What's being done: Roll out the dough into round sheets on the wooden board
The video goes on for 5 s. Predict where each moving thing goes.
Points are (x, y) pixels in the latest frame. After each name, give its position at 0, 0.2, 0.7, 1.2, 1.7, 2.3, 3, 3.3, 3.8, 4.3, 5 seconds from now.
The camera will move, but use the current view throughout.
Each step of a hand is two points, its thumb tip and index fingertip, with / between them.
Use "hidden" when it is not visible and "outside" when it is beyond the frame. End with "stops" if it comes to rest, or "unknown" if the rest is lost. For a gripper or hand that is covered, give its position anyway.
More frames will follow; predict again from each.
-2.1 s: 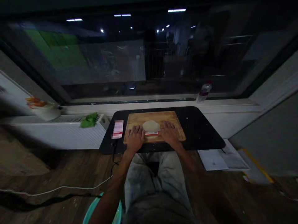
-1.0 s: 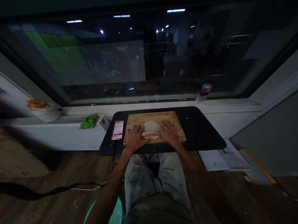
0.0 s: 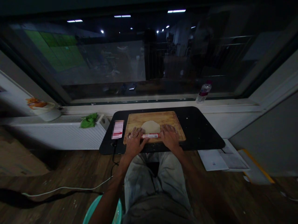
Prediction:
left hand: (147, 138)/(145, 131) (148, 136)/(145, 128) (149, 138)/(147, 128) (149, 137)/(147, 127) (149, 136)/(147, 127) (146, 136)/(146, 128) (140, 135)/(146, 128) (140, 135)/(145, 128) (142, 131)/(144, 126) (141, 131)/(142, 127) (142, 136)/(143, 129)
right hand: (162, 130)/(160, 126) (160, 126)/(159, 122) (154, 135)/(155, 125) (152, 135)/(155, 123) (152, 135)/(156, 122) (151, 136)/(156, 123) (154, 130)/(156, 123) (155, 131)/(155, 123) (158, 126)/(157, 123) (161, 128)/(159, 123) (162, 132)/(161, 127)

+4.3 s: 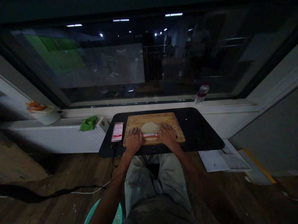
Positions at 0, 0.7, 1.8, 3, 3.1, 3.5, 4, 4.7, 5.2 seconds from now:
wooden rolling pin with red and white label: (150, 135) (151, 138) (150, 130) (156, 117) (156, 117) (155, 117) (150, 124) (150, 126) (150, 126)
left hand: (141, 133)/(141, 129) (141, 138)/(142, 131) (142, 122)/(143, 122) (152, 136)/(151, 127) (147, 135)/(145, 123) (147, 130)/(144, 123) unknown
right hand: (160, 129)/(159, 125) (162, 134)/(161, 128) (159, 127)/(155, 124) (162, 124)/(161, 118) (162, 124)/(161, 118) (162, 124)/(160, 118) (158, 128)/(156, 123) (161, 124)/(159, 125) (158, 126)/(158, 124)

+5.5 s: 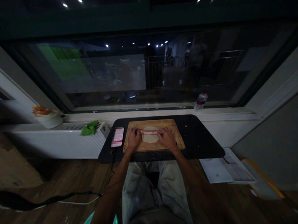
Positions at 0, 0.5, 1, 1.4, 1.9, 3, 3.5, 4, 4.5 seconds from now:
wooden rolling pin with red and white label: (150, 133) (150, 132) (150, 132) (150, 132) (151, 132) (151, 137) (151, 139) (151, 134) (152, 135)
left hand: (138, 130)/(140, 130) (141, 131)/(144, 133) (139, 132)/(141, 130) (137, 131)/(138, 130) (140, 129)/(142, 130) (142, 133)/(144, 129) (141, 135)/(143, 131) (142, 129)/(142, 124) (142, 129)/(142, 124)
right hand: (158, 132)/(158, 130) (158, 132)/(157, 130) (158, 132)/(157, 130) (158, 132)/(157, 131) (160, 128)/(160, 121) (161, 131)/(162, 126) (161, 137)/(163, 130) (160, 126)/(160, 121) (161, 129)/(163, 122)

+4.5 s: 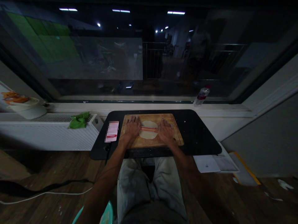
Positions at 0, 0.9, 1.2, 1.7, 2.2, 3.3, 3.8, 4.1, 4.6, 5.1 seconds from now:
left hand: (139, 123)/(139, 118) (137, 120)/(138, 115) (136, 119)/(136, 115) (135, 119)/(135, 117) (136, 119)/(136, 117) (135, 119)/(136, 119) (134, 119)/(134, 117) stops
right hand: (159, 123)/(162, 117) (160, 120)/(162, 113) (159, 125)/(162, 117) (159, 130)/(163, 124) (160, 119)/(162, 113) (159, 126)/(161, 121) (157, 132)/(158, 125) (156, 137)/(158, 129) (157, 132)/(158, 125) (156, 133)/(157, 126)

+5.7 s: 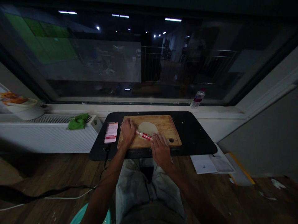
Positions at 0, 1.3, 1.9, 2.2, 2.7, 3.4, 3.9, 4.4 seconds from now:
wooden rolling pin with red and white label: (146, 136) (146, 130) (145, 131) (145, 130) (146, 128) (145, 130) (147, 128) (146, 127)
left hand: (131, 120)/(131, 119) (133, 128)/(134, 123) (133, 128)/(132, 122) (133, 124)/(133, 120) (135, 122)/(135, 118) (133, 126)/(133, 122) (135, 121)/(134, 118) (135, 121)/(135, 119)
right hand: (152, 143)/(151, 134) (155, 124)/(156, 119) (156, 125)/(156, 120) (154, 122)/(155, 117) (154, 119)/(155, 115) (156, 124)/(156, 119) (155, 118)/(157, 114) (154, 117)/(157, 115)

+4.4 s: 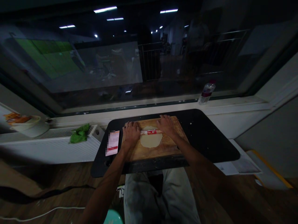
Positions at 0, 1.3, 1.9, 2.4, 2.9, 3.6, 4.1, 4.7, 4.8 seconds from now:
wooden rolling pin with red and white label: (150, 132) (149, 140) (149, 135) (150, 133) (151, 133) (151, 141) (151, 144) (149, 141) (149, 141)
left hand: (137, 127)/(137, 125) (138, 140)/(138, 135) (139, 135)/(140, 130) (140, 128)/(140, 124) (141, 132)/(143, 128) (142, 141)/(142, 136) (141, 147)/(141, 140) stops
right hand: (157, 120)/(160, 117) (159, 135)/(161, 132) (159, 130)/(160, 126) (158, 124)/(159, 120) (158, 125)/(159, 120) (160, 136)/(161, 131) (161, 143)/(162, 135) (154, 128)/(153, 123) (153, 127)/(153, 123)

